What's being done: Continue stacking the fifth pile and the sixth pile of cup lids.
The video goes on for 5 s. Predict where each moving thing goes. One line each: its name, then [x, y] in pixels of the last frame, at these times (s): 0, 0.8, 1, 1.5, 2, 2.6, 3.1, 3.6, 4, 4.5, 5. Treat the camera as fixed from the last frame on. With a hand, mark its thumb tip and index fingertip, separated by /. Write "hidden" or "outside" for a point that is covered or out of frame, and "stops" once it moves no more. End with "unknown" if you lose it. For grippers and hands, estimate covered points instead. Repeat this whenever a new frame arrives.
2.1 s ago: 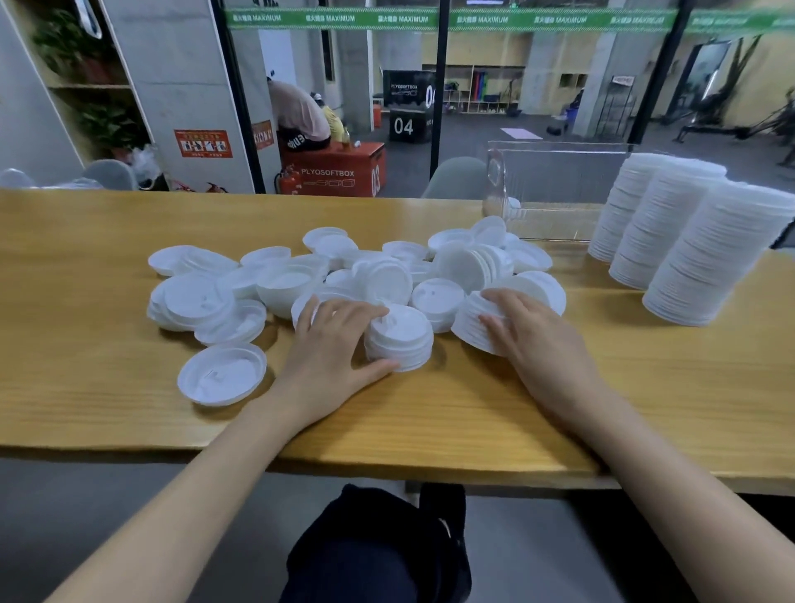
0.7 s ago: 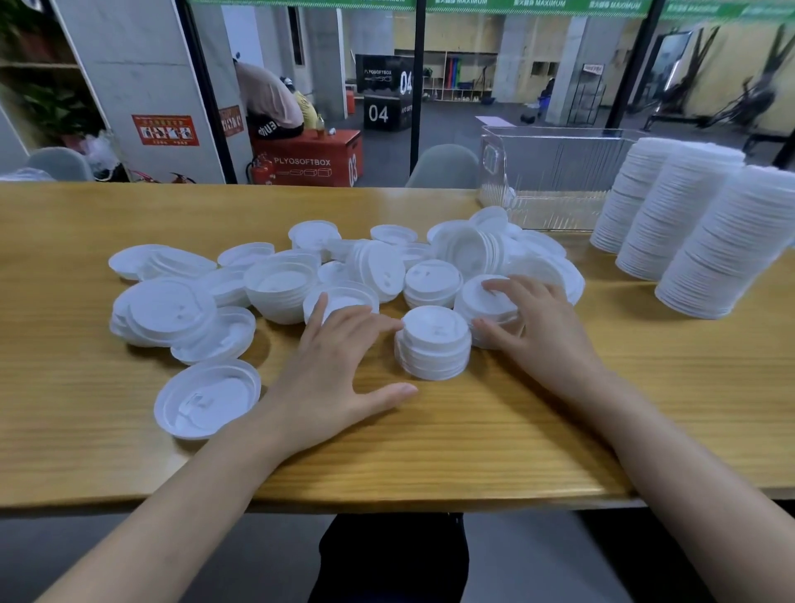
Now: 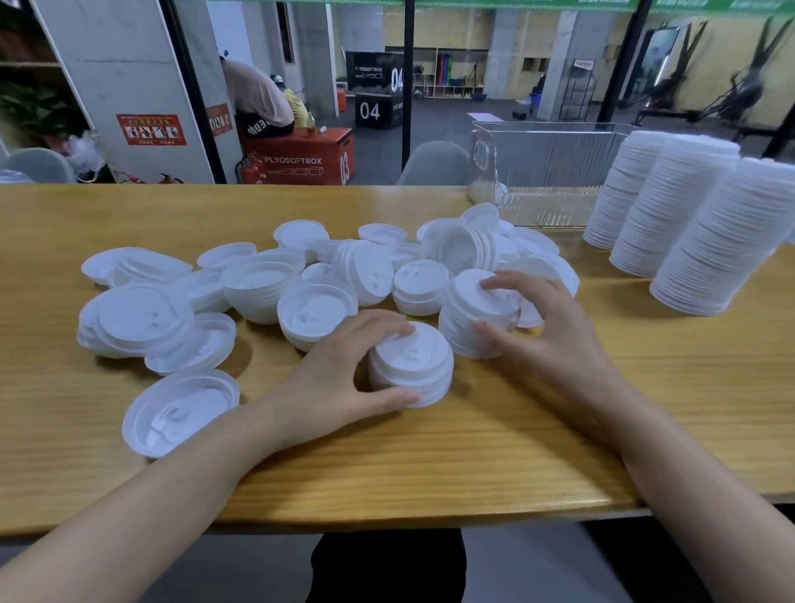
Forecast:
stack of white cup lids: [412, 364] [416, 397] stops
few nested white cup lids: [482, 300] [422, 363] [421, 365] [422, 362] [422, 362] [422, 362] hidden hidden hidden hidden hidden
few nested white cup lids: hidden hidden hidden [476, 315] [475, 317] [483, 299] [424, 355] [424, 360] [424, 360] [424, 360] hidden
few nested white cup lids: hidden hidden hidden hidden hidden hidden hidden [473, 332] [477, 330] [486, 318] [428, 345]
left hand: [419, 394]/[420, 330] [415, 423]/[401, 298] [417, 422]/[403, 301] [398, 390]/[398, 320] [399, 404]/[414, 361] [396, 402]/[407, 337] [369, 413]/[384, 347] [372, 422]/[392, 354] [381, 426]/[411, 360] [381, 425]/[411, 359] [380, 428]/[382, 323]
right hand: [471, 324]/[479, 288] [431, 399]/[415, 350] [426, 402]/[412, 353] [482, 329]/[476, 296] [470, 340]/[474, 305] [491, 325]/[487, 288] [441, 398]/[427, 347] [470, 350]/[467, 305] [471, 355]/[470, 316] [485, 329]/[486, 306] [449, 365]/[427, 332]

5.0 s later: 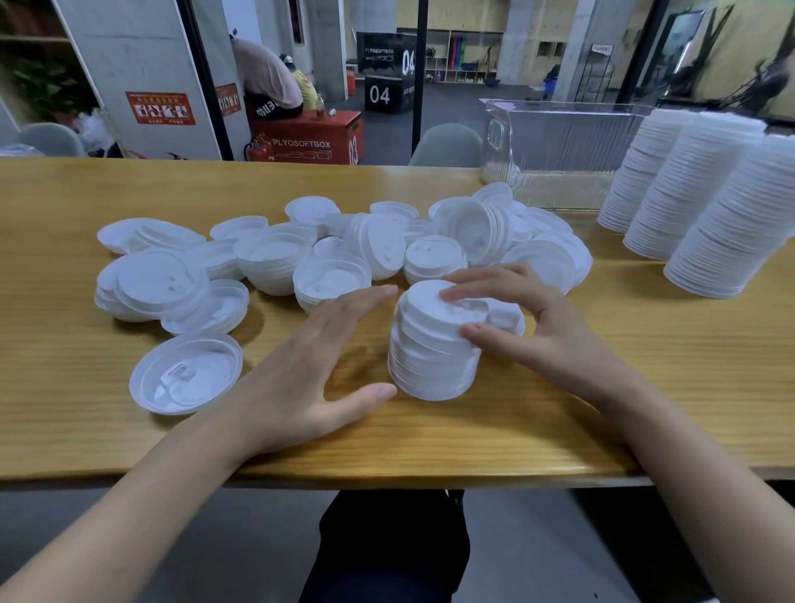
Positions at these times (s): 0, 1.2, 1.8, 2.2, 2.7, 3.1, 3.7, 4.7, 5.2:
few nested white cup lids: hidden hidden hidden hidden [442, 312] [447, 275] [498, 279] [436, 327] hidden
few nested white cup lids: [442, 312] [436, 314] [423, 284] [420, 288] [408, 285] [378, 270] [390, 275] [359, 292] [437, 303]
left hand: [393, 390]/[397, 288] [434, 356]/[421, 276] [425, 328]/[397, 258] [439, 333]/[411, 239] [419, 318]/[401, 255] [384, 293]/[384, 245] [392, 294]/[389, 245] [372, 315]/[349, 253] [454, 343]/[433, 258]
right hand: [463, 331]/[441, 300] [436, 372]/[450, 262] [443, 326]/[465, 293] [476, 308]/[457, 325] [452, 339]/[447, 271] [461, 314]/[459, 253] [510, 303]/[507, 264] [441, 373]/[445, 303] [470, 338]/[464, 279]

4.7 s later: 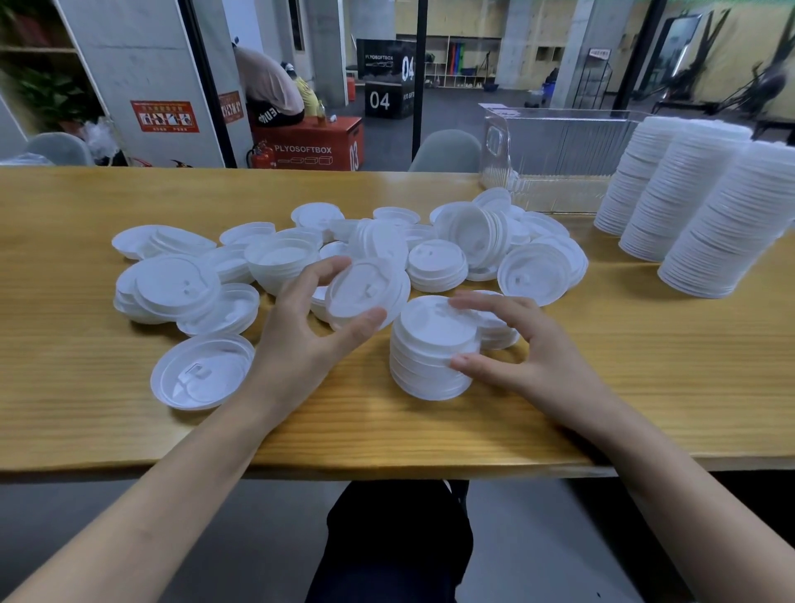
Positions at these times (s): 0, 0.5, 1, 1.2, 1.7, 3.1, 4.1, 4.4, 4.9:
stack of white cup lids: [432, 358] [432, 358] [441, 354] [442, 354] [445, 346] [439, 355] stops
few nested white cup lids: [366, 293] [440, 303] [440, 322] [439, 324] [441, 321] hidden hidden hidden hidden
few nested white cup lids: [497, 326] [497, 326] [497, 326] [497, 326] [500, 317] [445, 311] [446, 301] [443, 314] [450, 301]
left hand: [378, 315]/[356, 257] [456, 340]/[435, 261] unknown
right hand: [444, 369]/[447, 304] [471, 336]/[464, 281] [468, 358]/[462, 302] [469, 363]/[461, 305] [487, 336]/[489, 285] [453, 340]/[439, 300] [465, 330]/[448, 292] [447, 349]/[440, 308] [456, 333]/[442, 296]

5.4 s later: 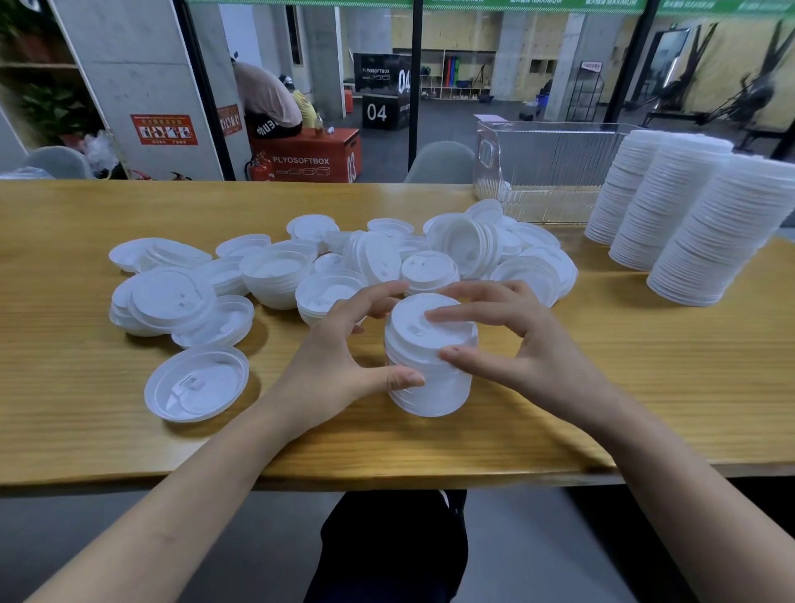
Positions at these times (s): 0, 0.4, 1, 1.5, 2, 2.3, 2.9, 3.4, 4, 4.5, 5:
stack of white cup lids: [430, 366] [432, 356] [404, 287] [405, 280] [406, 290] stops
few nested white cup lids: [432, 324] [434, 326] [406, 269] [407, 264] [408, 271] [408, 271] hidden hidden hidden hidden hidden
white cup lids, small bunch: [525, 279] [525, 279] [525, 279] [525, 279] [511, 288] [498, 240] [418, 264] [412, 274] stops
white cup lids, small bunch: hidden hidden hidden hidden hidden hidden [469, 222] [469, 222] [469, 222] [483, 243] [487, 277]
left hand: [423, 382]/[411, 285] [421, 369]/[415, 293] [399, 314]/[396, 247] [391, 308]/[392, 261] [397, 315]/[396, 264] [395, 319]/[396, 259] [380, 299]/[384, 253] [370, 297]/[385, 261] [373, 300]/[388, 267] [372, 301]/[389, 267] [372, 308]/[389, 270]
right hand: [444, 354]/[426, 318] [445, 415]/[449, 284] [414, 343]/[421, 249] [437, 296]/[434, 256] [491, 308]/[510, 245] [474, 267]/[509, 214] [425, 296]/[420, 257] [414, 304]/[411, 265] [416, 309]/[414, 264] [475, 259]/[493, 206] [496, 322]/[493, 280]

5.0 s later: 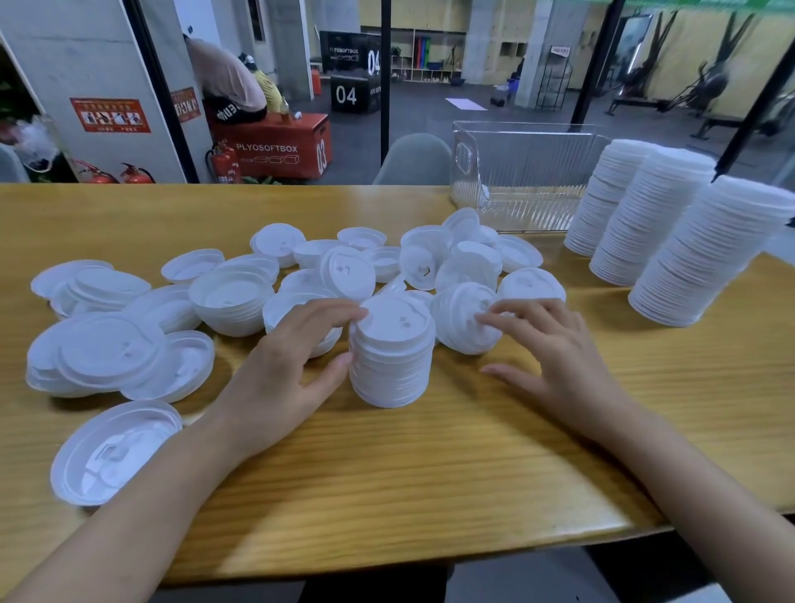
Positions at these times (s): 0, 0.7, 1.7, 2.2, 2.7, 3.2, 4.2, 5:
white cup lids, small bunch: [472, 313] [470, 293] [394, 318] [395, 317] [395, 317] [395, 317] hidden hidden
white cup lids, small bunch: hidden [454, 319] [454, 319] [454, 319] [465, 306] [460, 303] [399, 306] [392, 314]
left hand: [348, 357]/[366, 313] [353, 357]/[368, 312] [345, 357]/[364, 313] [348, 358]/[366, 313] [348, 358]/[367, 313] [350, 361]/[369, 315] [393, 368]/[363, 271] [387, 368]/[366, 282]
right hand: [483, 363]/[478, 314] [469, 319]/[477, 275] [401, 349]/[391, 313] [457, 329]/[478, 280] [459, 325]/[468, 290] [460, 319]/[466, 294] [415, 336]/[407, 297] [437, 328]/[428, 280]

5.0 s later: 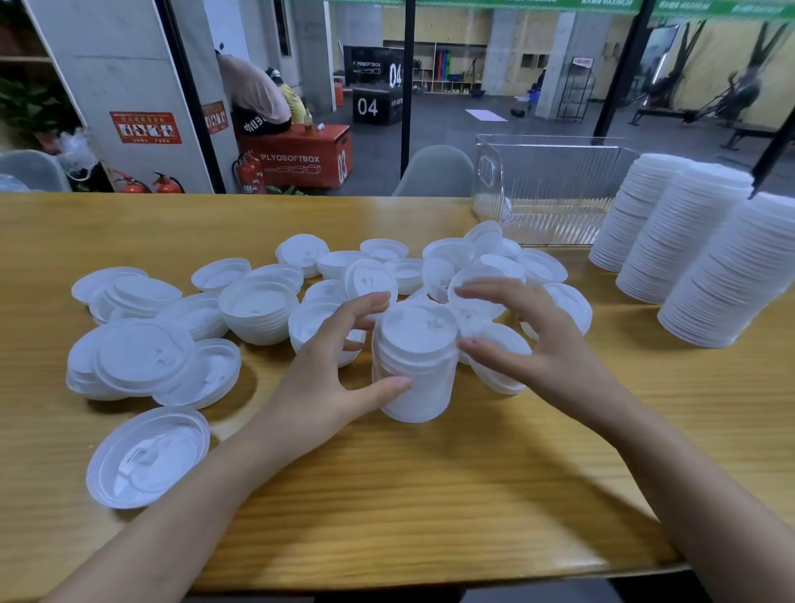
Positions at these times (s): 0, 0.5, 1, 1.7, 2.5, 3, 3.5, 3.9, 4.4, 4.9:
white cup lids, small bunch: [501, 356] [500, 357] [471, 304] [419, 329] [422, 325] [422, 325] hidden hidden hidden hidden
white cup lids, small bunch: hidden hidden [476, 342] [476, 342] [476, 342] [483, 323] [443, 295] [417, 314] stops
left hand: [413, 384]/[393, 297] [405, 386]/[390, 305] [404, 382]/[389, 303] [401, 381]/[385, 297] [400, 378]/[385, 298] [400, 378]/[385, 300] [396, 375]/[380, 298] [395, 376]/[380, 295] [397, 376]/[384, 297] [423, 365]/[407, 288]
right hand: [464, 345]/[454, 295] [489, 387]/[497, 324] [467, 346]/[468, 286] [420, 369]/[405, 306] [472, 351]/[478, 300] [481, 339]/[479, 314] [476, 311]/[460, 286] [443, 341]/[428, 309] [439, 342]/[422, 310] [481, 335]/[482, 291]

